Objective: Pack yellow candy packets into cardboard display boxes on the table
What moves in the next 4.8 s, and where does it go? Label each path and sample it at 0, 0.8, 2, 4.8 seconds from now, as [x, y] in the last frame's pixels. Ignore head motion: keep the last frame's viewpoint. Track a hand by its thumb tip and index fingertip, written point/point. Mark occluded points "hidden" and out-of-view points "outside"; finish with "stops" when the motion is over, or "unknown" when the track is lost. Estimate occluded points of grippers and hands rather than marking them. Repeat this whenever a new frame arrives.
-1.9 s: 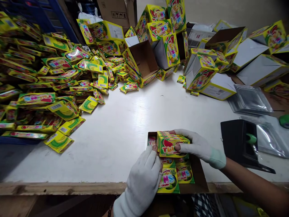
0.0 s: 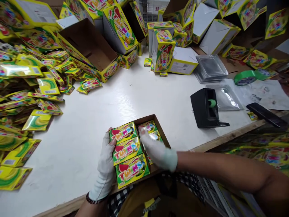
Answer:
small bunch of yellow candy packets: hidden hidden outside [8, 135]
left hand: [114, 137]/[114, 128] [71, 135]/[59, 124] [86, 146]/[64, 130] [25, 135]/[27, 137]
right hand: [134, 138]/[135, 126] [135, 147]/[138, 132] [135, 138]/[135, 126] [149, 141]/[148, 138]

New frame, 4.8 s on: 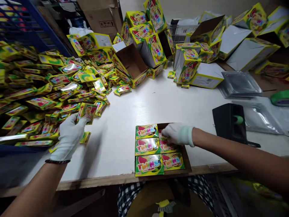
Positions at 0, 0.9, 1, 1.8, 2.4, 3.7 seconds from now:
yellow candy packet: hidden [72, 135] [72, 135] [70, 139] [104, 122] [151, 136]
left hand: [89, 115]/[88, 117] [157, 156]/[153, 136] [157, 156]/[152, 136] [88, 137]/[76, 133] [103, 131]/[96, 121] [142, 146]/[141, 132]

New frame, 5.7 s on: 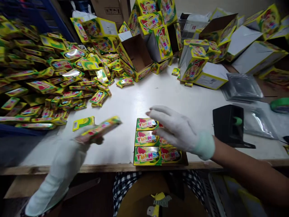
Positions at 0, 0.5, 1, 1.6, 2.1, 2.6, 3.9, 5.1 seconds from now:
yellow candy packet: [99, 130] [170, 137] hidden hidden hidden hidden hidden hidden
yellow candy packet: [84, 124] [92, 121] [115, 117] [161, 111] [169, 122] [167, 126] [167, 127] hidden
small stack of yellow candy packets: [98, 98] [98, 98] [98, 98] [98, 98] [98, 98] [98, 98] [98, 98] [165, 144]
left hand: [91, 134]/[98, 128] [104, 123]/[98, 111] unknown
right hand: [156, 128]/[146, 120] [176, 133]/[174, 133] [167, 134]/[167, 133] [170, 115]/[164, 104] [173, 120]/[170, 120] [166, 122]/[166, 124] [167, 136]/[160, 132] [176, 132]/[168, 128]

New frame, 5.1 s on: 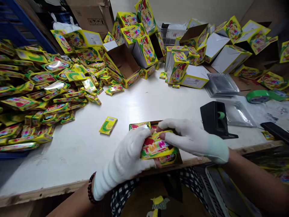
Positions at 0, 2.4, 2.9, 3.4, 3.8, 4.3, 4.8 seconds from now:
right hand: [165, 134]/[158, 131] [152, 121]/[154, 106] [153, 117]/[152, 116] [151, 126]/[152, 113] [160, 138]/[153, 125] [154, 140]/[152, 130] [152, 139]/[152, 128]

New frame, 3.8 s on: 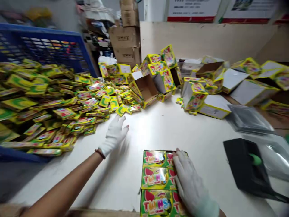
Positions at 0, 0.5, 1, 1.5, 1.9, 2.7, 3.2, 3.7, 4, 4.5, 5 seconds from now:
small stack of yellow candy packets: hidden hidden hidden hidden [186, 175] [181, 178] stops
yellow candy packet: hidden hidden hidden hidden [127, 134] [123, 127] [178, 164] [175, 158] [175, 158] hidden hidden
yellow candy packet: hidden hidden hidden hidden hidden hidden [124, 121] [120, 117] [142, 123] [179, 156] [180, 160]
left hand: [128, 126]/[125, 118] [114, 114]/[105, 109] [110, 114]/[104, 110] unknown
right hand: [179, 173]/[172, 155] [172, 175]/[170, 160] [170, 173]/[169, 158] [171, 174]/[168, 160] [190, 153]/[176, 150] [182, 189]/[178, 185] [182, 165]/[175, 160] [178, 171]/[171, 164] [185, 160]/[183, 158] [180, 149]/[176, 150] [176, 156]/[175, 143]

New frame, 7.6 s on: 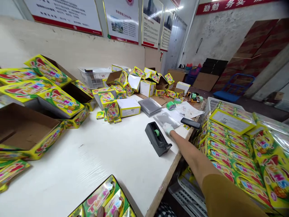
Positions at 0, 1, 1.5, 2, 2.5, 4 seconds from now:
clear plastic bag: hidden [91, 176] [87, 192] [86, 195] [90, 189] [89, 198]

